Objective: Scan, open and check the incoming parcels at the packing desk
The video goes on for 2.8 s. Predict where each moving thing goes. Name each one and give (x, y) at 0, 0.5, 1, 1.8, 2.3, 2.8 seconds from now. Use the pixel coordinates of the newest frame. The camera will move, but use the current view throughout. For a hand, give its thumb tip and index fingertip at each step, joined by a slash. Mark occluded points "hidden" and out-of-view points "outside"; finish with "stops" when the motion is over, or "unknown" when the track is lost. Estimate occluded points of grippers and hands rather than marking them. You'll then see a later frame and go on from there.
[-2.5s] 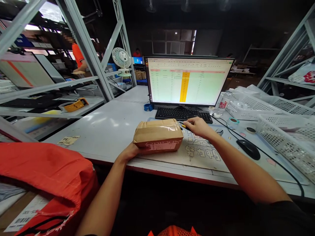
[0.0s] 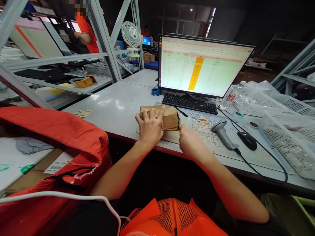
brown cardboard box: (160, 119) (167, 114) stops
yellow and black utility knife: (180, 126) (195, 114) (185, 115) (200, 128) hidden hidden
left hand: (159, 127)/(166, 107) (162, 125)/(154, 101) (157, 125)/(151, 103) (161, 123)/(156, 108) (166, 117)/(164, 113) (164, 109)/(158, 106)
right hand: (183, 136)/(183, 122) (193, 115)/(184, 106) (185, 113)/(178, 109) (198, 121)/(195, 116) (163, 106)/(165, 104) (162, 95)/(166, 101)

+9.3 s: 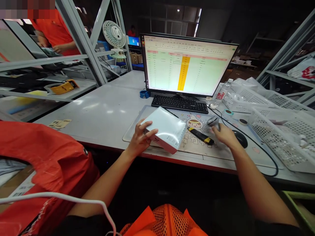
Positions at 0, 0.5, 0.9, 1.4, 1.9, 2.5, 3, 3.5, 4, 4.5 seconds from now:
white beauty product box: (165, 129) (161, 133) (158, 133) (159, 131) (159, 132) (161, 134) (159, 132) (143, 119) (152, 127) (156, 134)
grey barcode scanner: (216, 125) (219, 117) (209, 120) (203, 117) (194, 117) (208, 123) (211, 125) (214, 128) stops
left hand: (149, 134)/(157, 131) (150, 144)/(153, 132) (181, 140)/(179, 126) (180, 145)/(180, 130) (179, 149)/(181, 132) (146, 123)/(149, 125) (152, 138)/(149, 127) (130, 124)/(133, 126) (143, 136)/(129, 122) (145, 138)/(144, 132)
right hand: (214, 127)/(216, 128) (225, 119)/(223, 126) (215, 122)/(217, 131) (207, 118)/(208, 129) (196, 117)/(201, 127) (207, 125)/(210, 124) (196, 112)/(198, 108) (190, 111)/(189, 106) (166, 133)/(166, 107) (171, 146)/(174, 133)

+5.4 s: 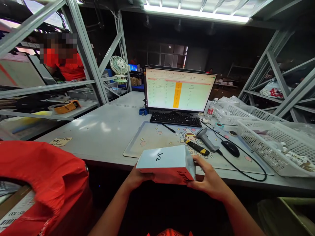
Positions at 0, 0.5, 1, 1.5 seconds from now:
white beauty product box: (166, 165) (167, 166) (166, 160) (169, 158)
left hand: (154, 177)/(152, 165) (154, 174)/(151, 164) (153, 171)/(151, 157) (157, 172)/(152, 156)

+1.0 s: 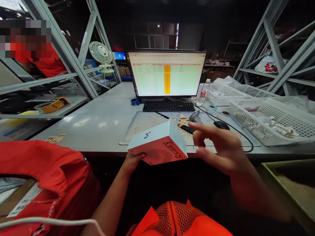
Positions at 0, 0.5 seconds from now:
right hand: (191, 147)/(185, 126) (180, 155)/(178, 138)

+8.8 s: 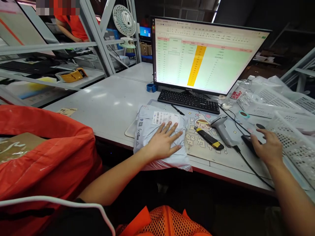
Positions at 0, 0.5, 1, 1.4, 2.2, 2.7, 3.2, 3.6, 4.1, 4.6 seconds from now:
yellow and black utility knife: (210, 138) (210, 138) (210, 138) (210, 138) (210, 138) (210, 138) (210, 138) (210, 138) (205, 135) (186, 151)
grey barcode scanner: (223, 130) (223, 130) (223, 130) (220, 126) (216, 117) (223, 127) stops
grey plastic mailer bag: (161, 138) (159, 142) (161, 141) (160, 141) (160, 141) (160, 141) (160, 141) (160, 141) (159, 140) (151, 116)
left hand: (181, 147)/(182, 132) (179, 156)/(182, 143) (179, 157)/(183, 145) (180, 156)/(183, 145) (178, 156)/(182, 145) (177, 154)/(182, 144) (176, 152)/(181, 143) (176, 152)/(180, 143) (164, 172)/(179, 154) (128, 103)/(129, 114)
right hand: (251, 134)/(254, 130) (159, 121)/(154, 113) (192, 116)/(193, 109) (216, 130)/(220, 130) (212, 123)/(216, 123) (217, 111)/(219, 107) unknown

